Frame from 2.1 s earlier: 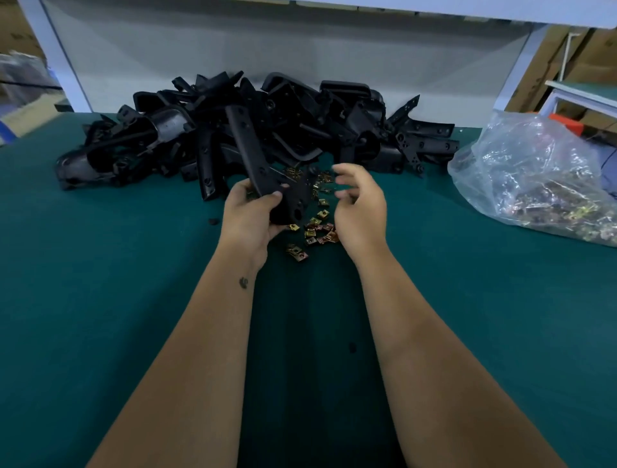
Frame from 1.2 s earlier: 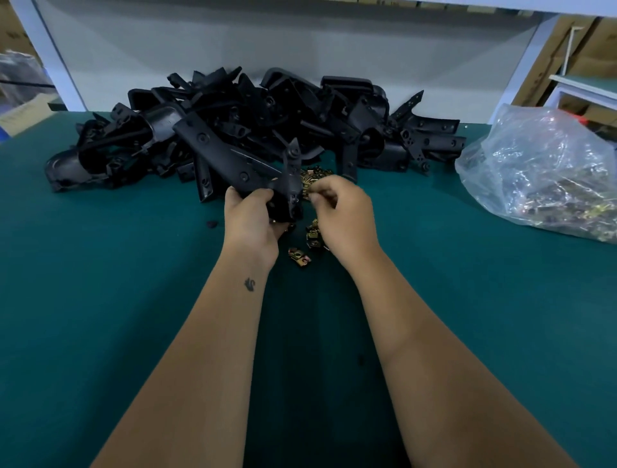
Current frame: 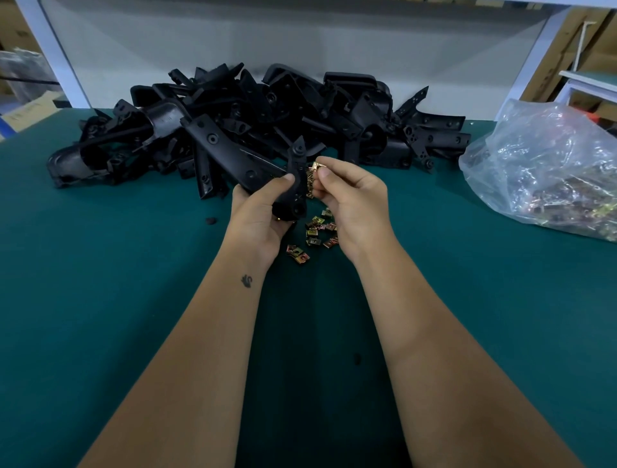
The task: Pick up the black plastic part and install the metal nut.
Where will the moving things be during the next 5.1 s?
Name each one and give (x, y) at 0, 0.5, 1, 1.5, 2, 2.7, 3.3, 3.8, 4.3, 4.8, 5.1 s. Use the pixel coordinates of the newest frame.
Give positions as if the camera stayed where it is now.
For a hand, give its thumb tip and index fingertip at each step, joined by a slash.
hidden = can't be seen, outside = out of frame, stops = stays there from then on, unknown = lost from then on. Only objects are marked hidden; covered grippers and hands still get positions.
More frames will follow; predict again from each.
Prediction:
black angled plastic part: (252, 173) (257, 169) (264, 164) (230, 165) (206, 178) (226, 175) (246, 168) (247, 168) (245, 167) (250, 164) (243, 170)
brass clip nut: (315, 167) (315, 170) (321, 168) (276, 152) (240, 149) (262, 150) (289, 151) (290, 150) (290, 147) (296, 145) (280, 143)
brass clip nut: hidden hidden hidden hidden (294, 215) (301, 179) (305, 172) (303, 179) (301, 177) (301, 176) (289, 170)
left hand: (293, 180)/(272, 174) (298, 179)/(280, 167) (311, 185)/(291, 161) (271, 167)/(258, 158) (244, 162)/(245, 159) (261, 168)/(262, 159) (284, 179)/(279, 156) (286, 176)/(278, 158) (286, 177)/(279, 154) (293, 174)/(280, 156) (282, 169)/(283, 158)
right hand: (319, 175)/(315, 162) (315, 177)/(313, 167) (317, 175)/(317, 171) (307, 174)/(298, 172) (297, 213)/(291, 211) (313, 182)/(298, 175) (306, 178)/(304, 170) (298, 183)/(302, 181) (301, 179)/(302, 176) (310, 168)/(298, 174) (308, 169)/(303, 173)

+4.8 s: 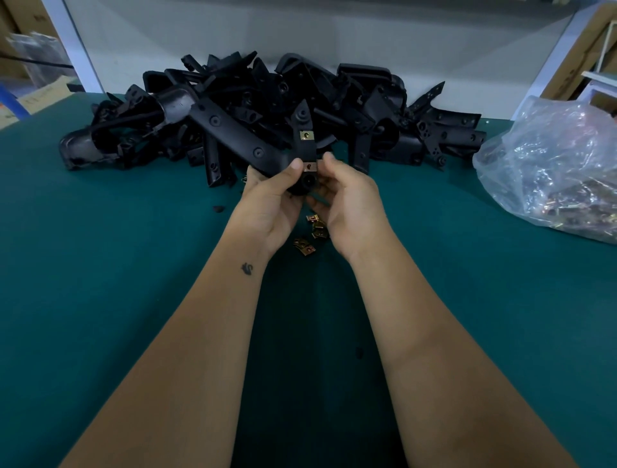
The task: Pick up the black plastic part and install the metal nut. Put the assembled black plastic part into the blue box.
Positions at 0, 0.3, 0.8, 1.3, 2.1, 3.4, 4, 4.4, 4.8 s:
black angled plastic part: (259, 152) (252, 159) (275, 156) (288, 163) outside hidden hidden hidden hidden
brass clip nut: (307, 135) (291, 132) (323, 150) (338, 137) hidden hidden hidden hidden hidden
brass clip nut: (310, 167) (298, 160) (320, 182) (345, 170) hidden hidden hidden hidden hidden
left hand: (302, 165)/(290, 146) (291, 160)/(293, 148) (313, 175)/(308, 149) (323, 165)/(344, 164) outside outside (368, 214)/(392, 224) (255, 187)/(269, 182) (246, 179)/(253, 172)
right hand: (320, 159)/(307, 165) (318, 160)/(312, 164) (326, 157)/(322, 157) (327, 177)/(330, 169) outside outside (394, 200)/(394, 182) (355, 185)/(347, 174) (277, 177)/(281, 166)

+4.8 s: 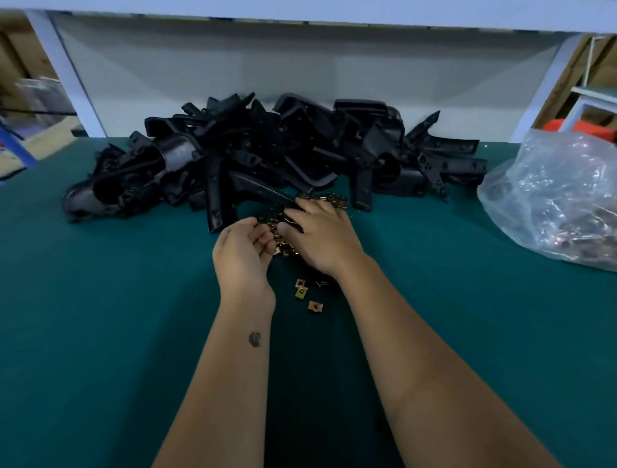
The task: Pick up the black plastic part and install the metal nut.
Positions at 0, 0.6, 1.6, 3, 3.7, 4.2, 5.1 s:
black angled plastic part: (247, 184) (310, 186) (299, 193) (241, 217) (259, 221) (261, 216) (222, 230)
brass clip nut: hidden hidden hidden (304, 269) (326, 232) (330, 230) (350, 220)
left hand: (249, 226)/(256, 219) (260, 216)/(262, 213) (270, 210)/(279, 187) (273, 218)/(274, 216) (295, 219)/(305, 222) (327, 238)/(309, 223) (298, 230)/(295, 213)
right hand: (280, 220)/(283, 207) (369, 211)/(373, 202) (382, 212)/(373, 225) (299, 272)/(302, 266) (336, 234)/(327, 225) (336, 233)/(337, 222) (356, 227)/(349, 220)

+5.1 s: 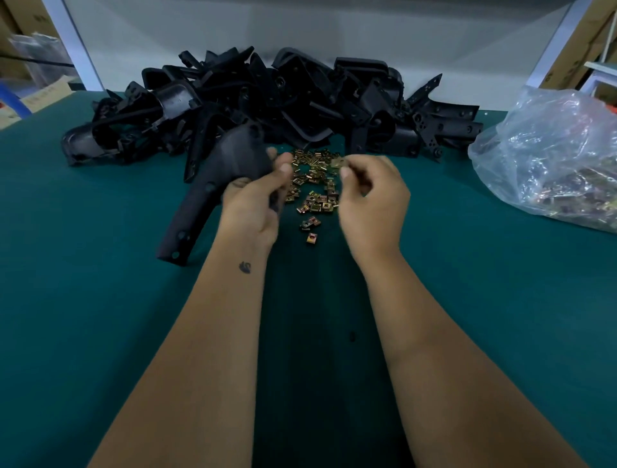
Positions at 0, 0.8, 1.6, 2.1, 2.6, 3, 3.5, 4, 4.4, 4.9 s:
black angled plastic part: (218, 172) (244, 169) (241, 167) (228, 168) (275, 158) (271, 155) (271, 159) stops
brass clip nut: (339, 164) (323, 171) (322, 167) (322, 174) (324, 160) (324, 164) (323, 165) (328, 165) (324, 163) (328, 165)
left hand: (290, 174)/(287, 155) (309, 175)/(316, 179) (310, 166)/(315, 166) (300, 170)/(304, 182) (326, 205)/(320, 193) (288, 159)/(303, 163) (304, 159)/(310, 165) (309, 161)/(321, 167) stops
right hand: (345, 171)/(339, 165) (330, 176)/(329, 173) (321, 170)/(323, 174) (320, 187)/(322, 187) (318, 172)/(326, 173) (319, 174)/(330, 179) (322, 173)/(321, 161) (324, 172)/(322, 160) (320, 170)/(318, 161) (314, 169)/(316, 169)

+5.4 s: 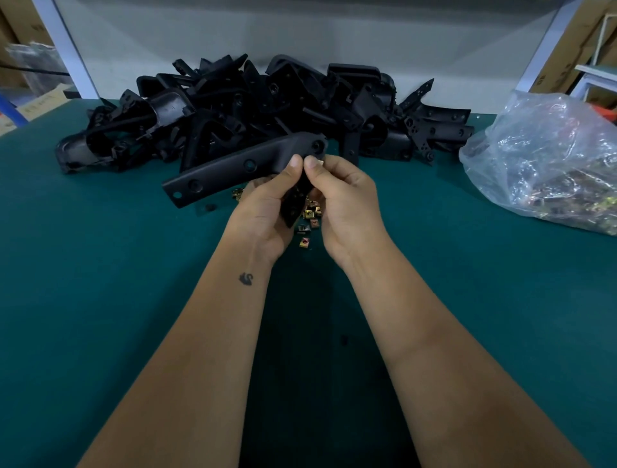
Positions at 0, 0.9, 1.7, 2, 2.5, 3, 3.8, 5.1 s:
black angled plastic part: (265, 158) (280, 163) (217, 168) (234, 163) (252, 162) (269, 153) (276, 153) (264, 157)
brass clip nut: (318, 162) hidden (258, 153) (276, 143) (289, 136) (307, 133) (319, 138) (309, 140)
brass clip nut: hidden hidden (314, 220) (318, 200) (323, 174) (318, 170) (320, 174) (315, 175)
left hand: (302, 159)/(305, 163) (309, 170)/(321, 169) (256, 180)/(254, 174) (277, 177)/(276, 169) (297, 176)/(299, 171) (301, 175)/(298, 167) (308, 178)/(307, 167) (300, 163)/(310, 169)
right hand: (301, 164)/(299, 165) (314, 158)/(322, 184) (311, 219)/(315, 221) (316, 195)/(313, 206) (325, 177)/(318, 176) (323, 173)/(317, 170) (318, 175)/(315, 172) (308, 176)/(307, 177)

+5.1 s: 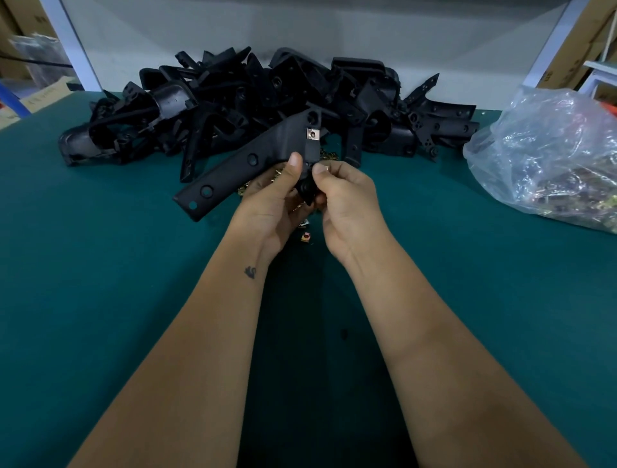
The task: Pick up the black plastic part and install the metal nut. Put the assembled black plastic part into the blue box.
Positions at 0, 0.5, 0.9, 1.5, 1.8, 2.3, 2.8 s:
black angled plastic part: (267, 151) (267, 149) (260, 153) (264, 152) (321, 129) (580, 172) outside
brass clip nut: (312, 134) (314, 128) (305, 133) (308, 129) (373, 134) outside outside
brass clip nut: (317, 169) (317, 160) (311, 167) (315, 164) (410, 178) outside hidden
left hand: (302, 157)/(313, 163) (301, 152)/(307, 160) (293, 154)/(314, 161) (294, 151)/(320, 159) (280, 136)/(279, 130) (481, 182)/(516, 173) outside
right hand: (310, 170)/(310, 171) (310, 163)/(306, 165) (295, 164)/(305, 165) (303, 158)/(313, 165) (349, 156)/(345, 177) outside/(616, 213) outside

